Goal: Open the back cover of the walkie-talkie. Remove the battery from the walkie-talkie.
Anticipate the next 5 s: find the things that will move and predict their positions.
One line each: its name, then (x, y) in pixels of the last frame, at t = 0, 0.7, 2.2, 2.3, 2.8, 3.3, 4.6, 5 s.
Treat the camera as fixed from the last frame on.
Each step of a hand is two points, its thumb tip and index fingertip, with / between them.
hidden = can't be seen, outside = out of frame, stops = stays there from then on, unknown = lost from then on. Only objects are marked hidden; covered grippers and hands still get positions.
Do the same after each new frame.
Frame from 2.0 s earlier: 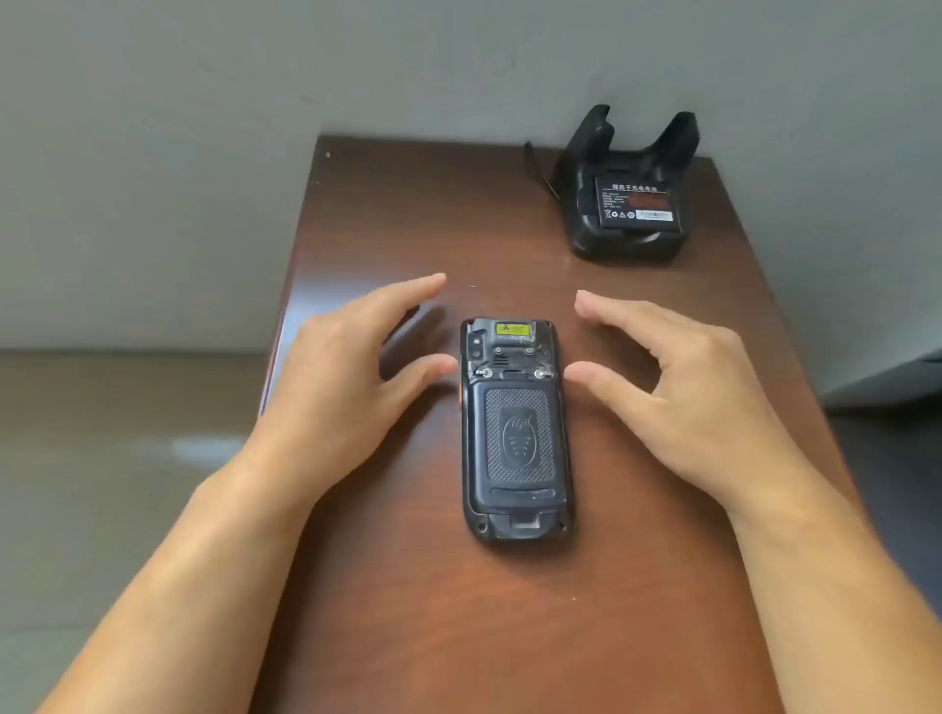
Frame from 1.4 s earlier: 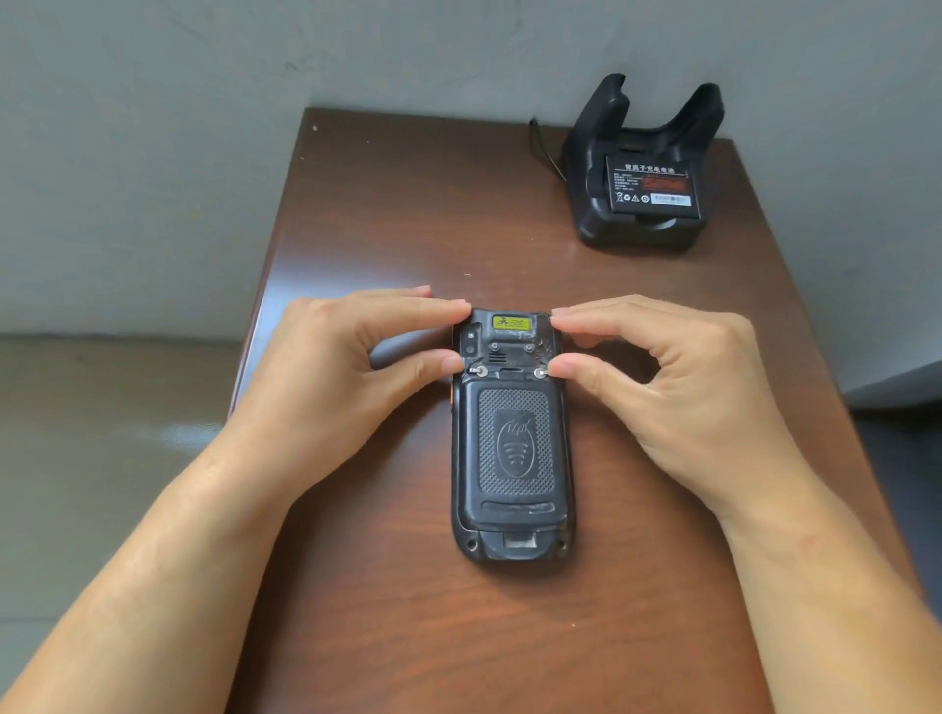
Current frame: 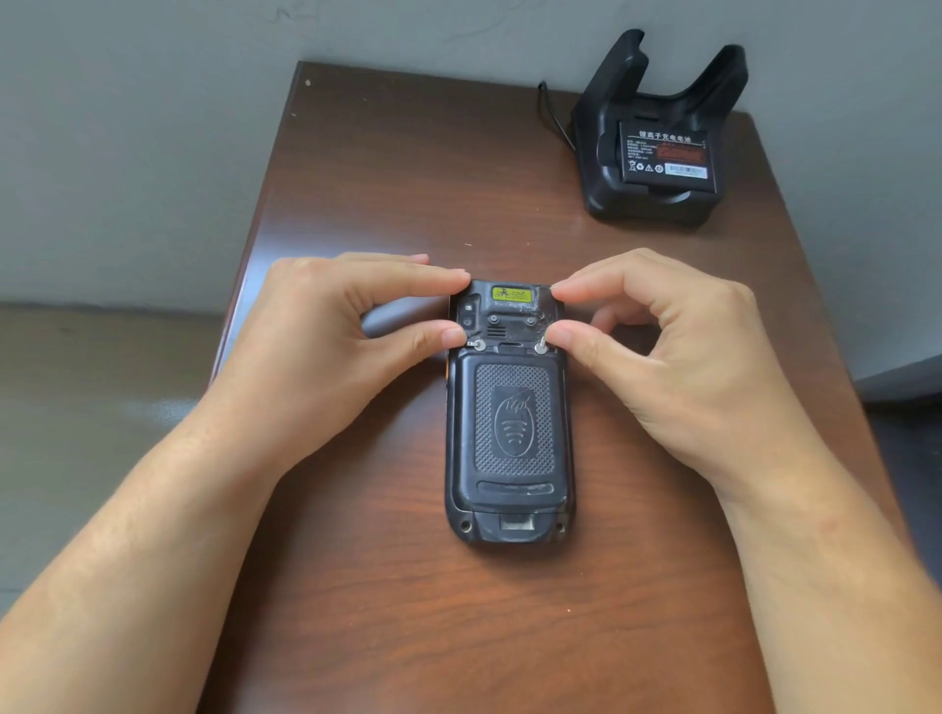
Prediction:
black textured back cover: (512, 431) (512, 431) (512, 431) (514, 431) (512, 429) (510, 422) (658, 441) (660, 446)
left hand: (460, 331)/(463, 264) (448, 316)/(462, 267) (463, 319)/(486, 267) (463, 320)/(486, 268) (467, 322)/(478, 264) (460, 316)/(477, 259) (466, 327)/(480, 260) (467, 330)/(484, 264)
right hand: (550, 330)/(559, 300) (446, 330)/(470, 272) (534, 328)/(515, 346) (532, 331)/(515, 351) (512, 324)/(515, 346) (524, 337)/(513, 337) (663, 377)/(643, 363) (662, 382)/(649, 373)

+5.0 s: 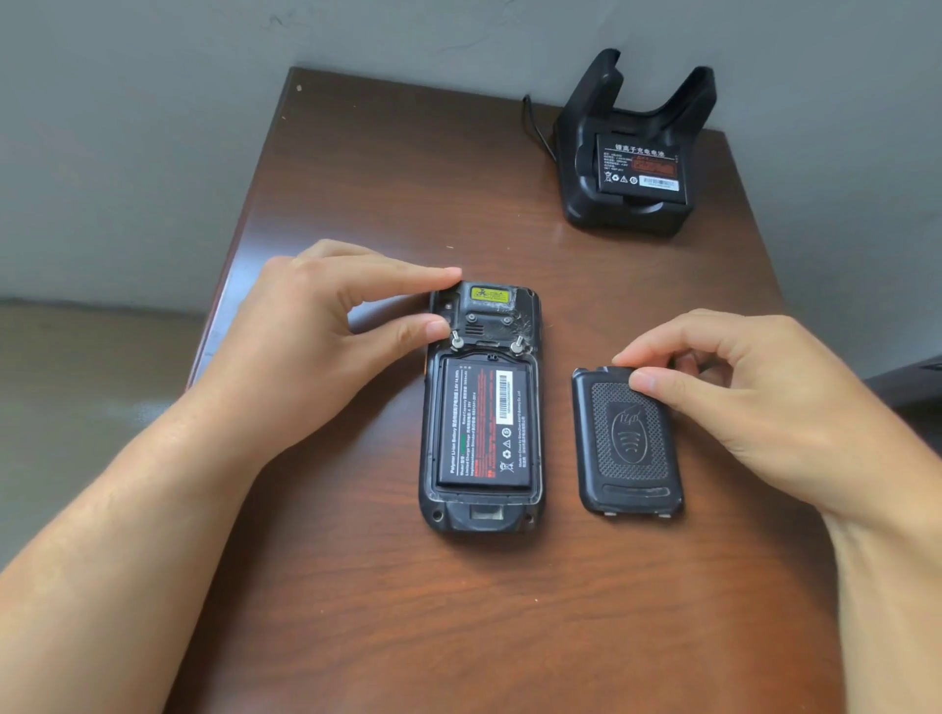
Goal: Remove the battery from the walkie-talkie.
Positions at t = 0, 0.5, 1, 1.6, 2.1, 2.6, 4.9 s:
black textured back cover: (627, 442) (628, 448) (621, 461) stops
black battery with red and white label: (486, 424) (486, 424) (486, 424) (486, 424) (489, 424) (485, 424) (576, 398)
left hand: (443, 326)/(461, 264) (453, 330)/(462, 263) (450, 323)/(459, 264) (475, 501)/(483, 285) (469, 498)/(489, 309) (470, 489)/(475, 307) (502, 327)/(538, 301)
right hand: (631, 381)/(619, 372) (636, 389)/(626, 360) (494, 501)/(461, 376) (524, 487)/(493, 390) (544, 455)/(519, 375) (534, 482)/(516, 411) (590, 443)/(581, 318)

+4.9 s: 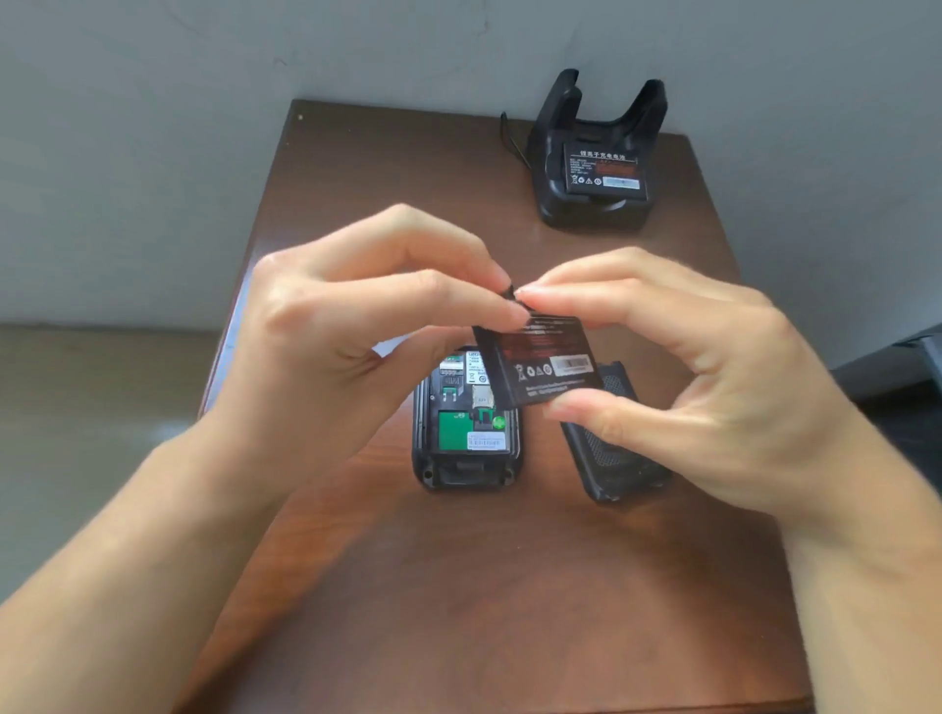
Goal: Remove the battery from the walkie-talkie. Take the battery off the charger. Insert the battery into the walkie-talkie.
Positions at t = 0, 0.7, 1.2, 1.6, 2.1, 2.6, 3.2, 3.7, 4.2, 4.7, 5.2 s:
black battery with red and white label: (536, 358) (625, 319) stops
black battery with white Chinese heading: (603, 171) (603, 171) (603, 171) (604, 169) (602, 169) (615, 127) (545, 274) (436, 406) (457, 398) (474, 412) (470, 414)
left hand: (471, 301)/(498, 277) (370, 264)/(433, 227) (443, 217)/(484, 190) (576, 215)/(568, 54) (579, 218)/(573, 60) (578, 221)/(574, 57) (458, 264)/(478, 259) (374, 430)/(390, 299) (414, 429)/(419, 344) (445, 467)/(444, 395) (446, 445)/(430, 376)
right hand: (552, 397)/(539, 293) (625, 347)/(613, 288) (624, 207)/(632, 131) (603, 193)/(596, 119) (601, 188)/(593, 141) (618, 162)/(608, 101) (599, 298)/(518, 231) (503, 414)/(397, 294) (454, 485)/(499, 340) (490, 469)/(500, 378) (485, 459)/(488, 388)

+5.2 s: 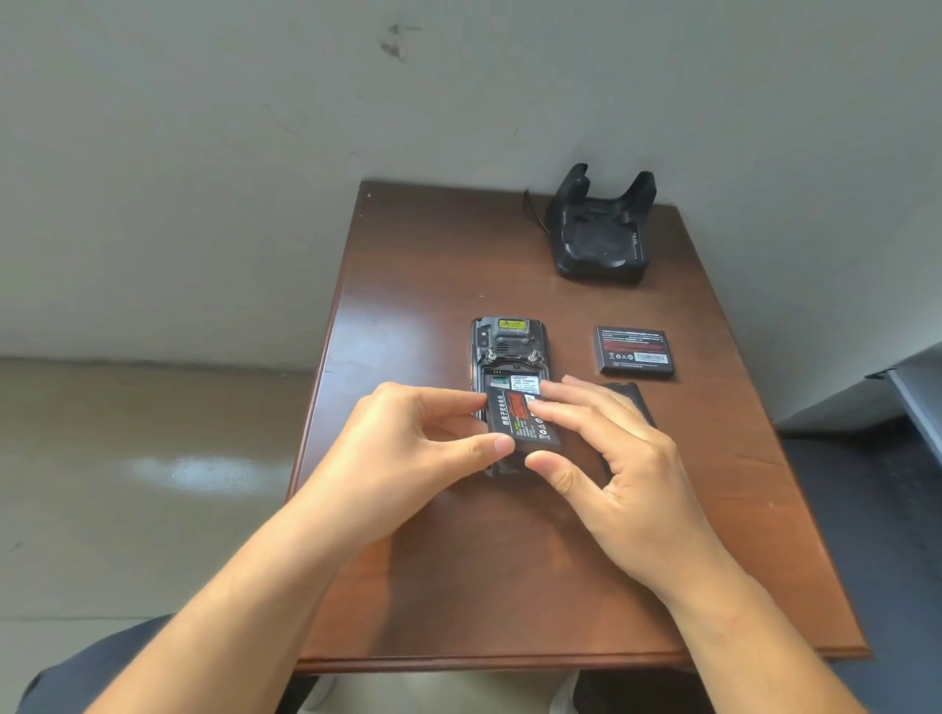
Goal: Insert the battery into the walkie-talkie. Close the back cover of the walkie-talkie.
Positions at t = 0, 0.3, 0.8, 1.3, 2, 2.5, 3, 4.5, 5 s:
black textured back cover: (627, 405) (627, 405) (627, 405) (627, 405) (610, 430) (612, 450) (600, 396) (519, 400) (516, 404)
left hand: (508, 439)/(488, 392) (511, 432)/(491, 388) (514, 439)/(495, 358) (495, 428)/(501, 373) (494, 429)/(506, 372) (495, 430)/(504, 374) (490, 421)/(497, 372) (488, 408)/(486, 387) (488, 412)/(480, 369)
right hand: (535, 452)/(532, 402) (528, 443)/(531, 392) (524, 441)/(533, 386) (525, 437)/(530, 389) (618, 433)/(614, 369) (607, 432)/(616, 401) (613, 356)/(627, 344) (539, 382)/(544, 344) (536, 388)/(536, 350)

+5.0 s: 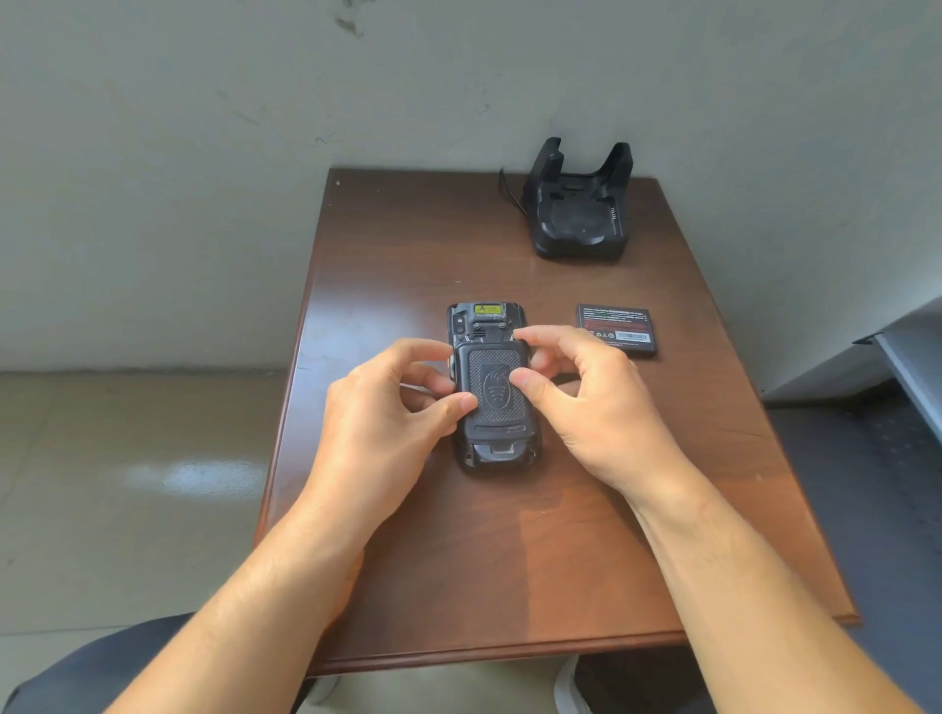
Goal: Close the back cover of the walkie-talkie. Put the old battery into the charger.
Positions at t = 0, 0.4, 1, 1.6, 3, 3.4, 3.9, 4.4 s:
black battery with red and white label: (617, 330) (617, 330) (617, 330) (617, 330) (617, 330) (617, 330) (620, 322) (607, 162)
left hand: (467, 400)/(455, 356) (469, 402)/(464, 368) (475, 352)/(477, 339) (477, 357)/(471, 343) (474, 352)/(460, 345) (476, 333)/(477, 325) (556, 268)/(551, 244) (561, 235)/(564, 98)
right hand: (515, 372)/(514, 333) (514, 376)/(515, 344) (513, 368)/(509, 338) (505, 368)/(505, 339) (503, 366)/(516, 344) (526, 354)/(536, 314) (609, 349)/(604, 294) (594, 203)/(592, 157)

